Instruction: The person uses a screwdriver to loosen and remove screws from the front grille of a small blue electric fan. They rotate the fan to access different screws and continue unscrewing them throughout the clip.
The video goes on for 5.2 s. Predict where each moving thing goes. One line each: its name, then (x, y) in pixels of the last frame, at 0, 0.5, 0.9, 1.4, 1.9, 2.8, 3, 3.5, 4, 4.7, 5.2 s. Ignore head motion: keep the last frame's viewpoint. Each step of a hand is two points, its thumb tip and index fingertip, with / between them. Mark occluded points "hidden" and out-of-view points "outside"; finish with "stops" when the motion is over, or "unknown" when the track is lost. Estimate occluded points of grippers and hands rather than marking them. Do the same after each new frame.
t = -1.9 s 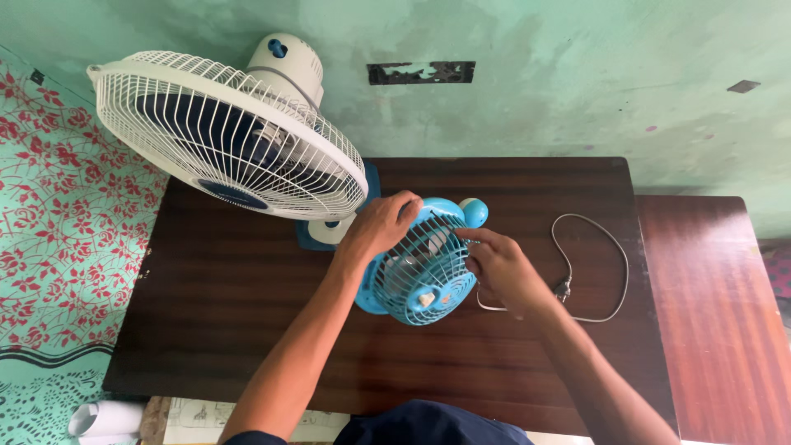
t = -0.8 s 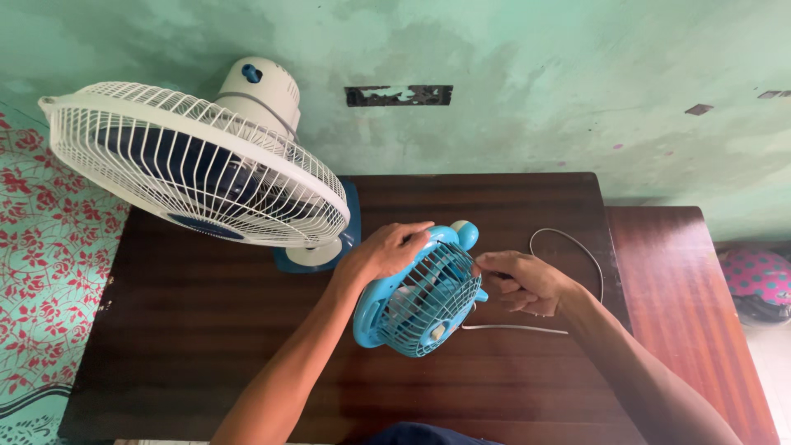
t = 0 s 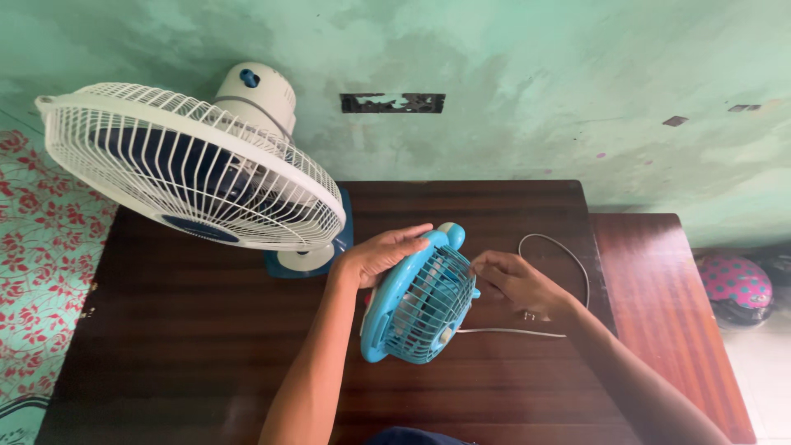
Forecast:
small blue electric fan: (418, 298) (426, 294) (425, 281) (415, 279) (414, 278) (420, 292) (421, 297) (420, 302) (421, 306) (408, 296) (403, 299)
dark-handled screwdriver: (470, 266) (469, 256) (468, 248) (473, 259) (462, 258) (466, 249) (465, 242) (469, 248) (476, 253) (466, 253) (444, 265)
left hand: (425, 241)/(430, 228) (416, 235)/(411, 231) (424, 236)/(416, 212) (415, 225)/(411, 209) (415, 224)/(412, 209) (413, 235)/(407, 224) (411, 242)/(404, 230) (405, 247)/(401, 232) (407, 250)/(403, 235) (402, 247)/(392, 230) (404, 253)/(407, 228)
right hand: (480, 270)/(472, 281) (482, 261)/(470, 255) (479, 262)/(467, 245) (483, 268)/(477, 249) (472, 265)/(464, 254) (477, 266)/(469, 251) (469, 251)/(476, 235) (476, 250)/(478, 219) (483, 253)/(484, 222) (481, 256)/(476, 239) (458, 270)/(440, 268)

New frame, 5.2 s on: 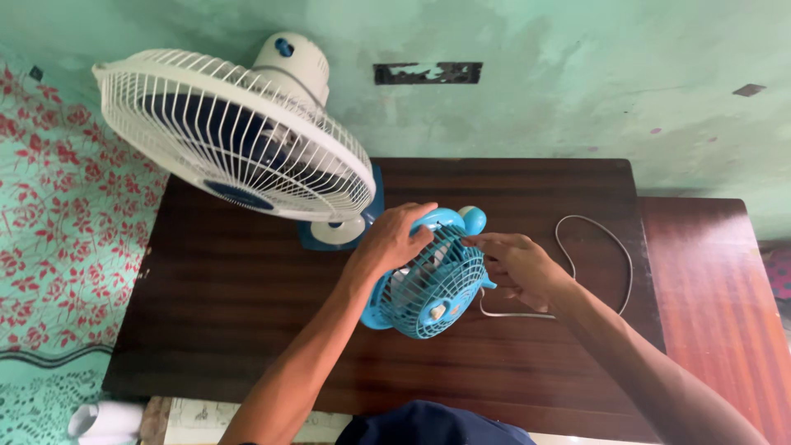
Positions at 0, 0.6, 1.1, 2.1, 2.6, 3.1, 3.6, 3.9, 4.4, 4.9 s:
dark-handled screwdriver: (470, 242) (465, 241) (454, 231) (468, 230) (472, 223) (479, 226) (481, 228) (480, 229) (479, 225) (493, 229)
left hand: (429, 229)/(434, 204) (412, 231)/(410, 205) (409, 232)/(402, 206) (406, 233)/(401, 208) (409, 233)/(405, 208) (413, 232)/(409, 206) (414, 234)/(411, 208) (415, 235)/(412, 208) (416, 236)/(417, 209) (408, 236)/(415, 211)
right hand: (483, 247)/(466, 246) (467, 239)/(462, 252) (468, 229)/(464, 219) (485, 228)/(491, 204) (492, 217)/(497, 195) (492, 232)/(500, 197) (500, 222)/(507, 204) (498, 225)/(504, 207) (497, 222)/(497, 212) (510, 232)/(508, 224)

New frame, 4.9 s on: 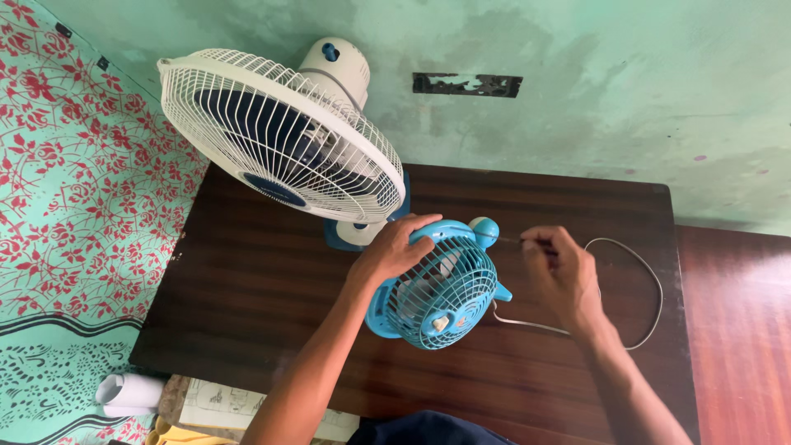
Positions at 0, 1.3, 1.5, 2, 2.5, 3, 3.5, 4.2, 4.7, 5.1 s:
small blue electric fan: (436, 283) (428, 282) (427, 283) (433, 282) (447, 287) (447, 291) (448, 293) (446, 279) (458, 273) (481, 263)
dark-handled screwdriver: (514, 240) (482, 258) (480, 258) (490, 244) (497, 238) (495, 238) (509, 238) (499, 232) (529, 224) (534, 216)
left hand: (429, 239)/(438, 216) (419, 236)/(429, 214) (419, 236)/(429, 214) (429, 234)/(433, 211) (435, 236)/(431, 217) (434, 242)/(431, 224) (439, 239)/(436, 221) (430, 231)/(424, 211) (455, 219)/(449, 202) (462, 217)/(454, 195)
right hand: (531, 244)/(530, 236) (485, 270)/(489, 261) (484, 270)/(489, 259) (490, 257)/(498, 242) (516, 233)/(515, 220) (514, 237)/(515, 210) (523, 231)/(540, 217) (520, 226)/(529, 206) (549, 225)/(556, 206) (550, 215)/(554, 193)

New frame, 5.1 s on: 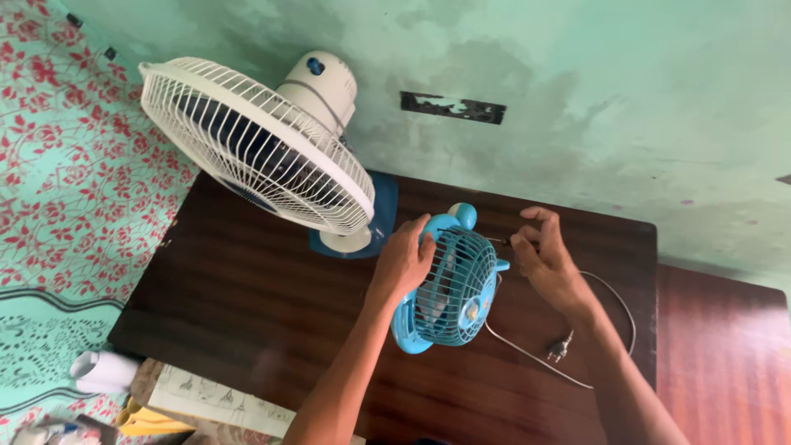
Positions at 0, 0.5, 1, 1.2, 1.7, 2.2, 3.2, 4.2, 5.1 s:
small blue electric fan: (446, 282) (441, 279) (441, 276) (439, 273) (435, 271) (442, 272) (438, 275) (461, 296) (439, 288)
dark-handled screwdriver: (502, 241) (497, 231) (498, 243) (494, 243) (493, 246) (500, 245) (501, 257) (529, 263) (498, 269)
left hand: (432, 234)/(428, 213) (427, 239)/(424, 217) (428, 234)/(428, 213) (428, 230)/(427, 210) (427, 232)/(428, 210) (433, 233)/(435, 211) (434, 228)/(444, 209) (446, 242)/(460, 256) (445, 258)/(460, 266)
right hand: (517, 241)/(524, 220) (509, 232)/(516, 216) (523, 236)/(518, 226) (512, 248)/(519, 221) (511, 240)/(502, 232) (527, 235)/(523, 222) (501, 268)/(518, 249) (497, 276)/(517, 278) (472, 284)/(489, 286)

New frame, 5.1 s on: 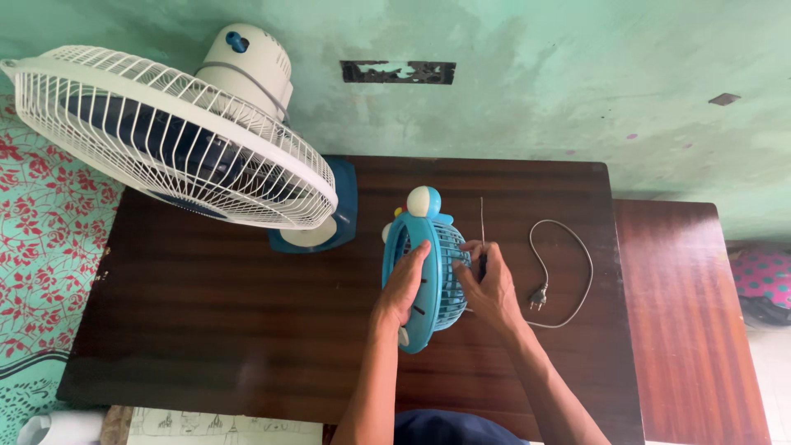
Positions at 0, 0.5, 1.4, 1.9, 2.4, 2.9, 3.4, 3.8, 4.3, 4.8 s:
small blue electric fan: (424, 273) (441, 276) (430, 266) (408, 255) (410, 256) (411, 256) (410, 255) (412, 258) (409, 258) (417, 257)
dark-handled screwdriver: (482, 241) (489, 240) (463, 227) (454, 278) (434, 276) (433, 274) (428, 268) (422, 270) (444, 266) (458, 261)
left hand: (425, 240)/(440, 244) (434, 236)/(450, 251) (425, 251)/(404, 222) (371, 223)/(375, 213) (367, 218)/(360, 232) (368, 216)/(362, 232) (368, 216)/(361, 230) (373, 220)/(366, 235) (369, 226)/(371, 218) (379, 232)/(386, 215)
right hand: (458, 262)/(476, 261) (463, 280)/(486, 261) (443, 267)/(470, 251) (457, 290)/(454, 273) (434, 283)/(430, 270) (433, 279)/(427, 268) (431, 268)/(422, 261) (430, 268)/(417, 268) (460, 257)/(461, 242) (481, 251)/(491, 231)

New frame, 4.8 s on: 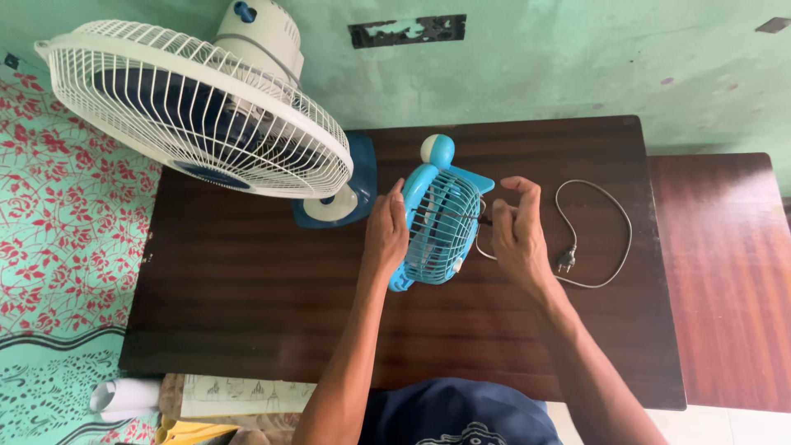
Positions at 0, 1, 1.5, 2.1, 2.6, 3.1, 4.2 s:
dark-handled screwdriver: (476, 219) (470, 222) (472, 217) (472, 226) (479, 219) (476, 219) (459, 227)
left hand: (395, 196)/(402, 180) (389, 197)/(393, 180) (391, 199)/(393, 182) (398, 209)/(404, 193) (401, 209)/(415, 202) (402, 215)/(412, 205) (410, 208)/(424, 205)
right hand: (498, 207)/(508, 186) (490, 218)/(498, 203) (488, 213)/(495, 195) (496, 217)/(491, 212) (504, 201)/(494, 204) (500, 204)/(498, 189) (470, 228)/(458, 220)

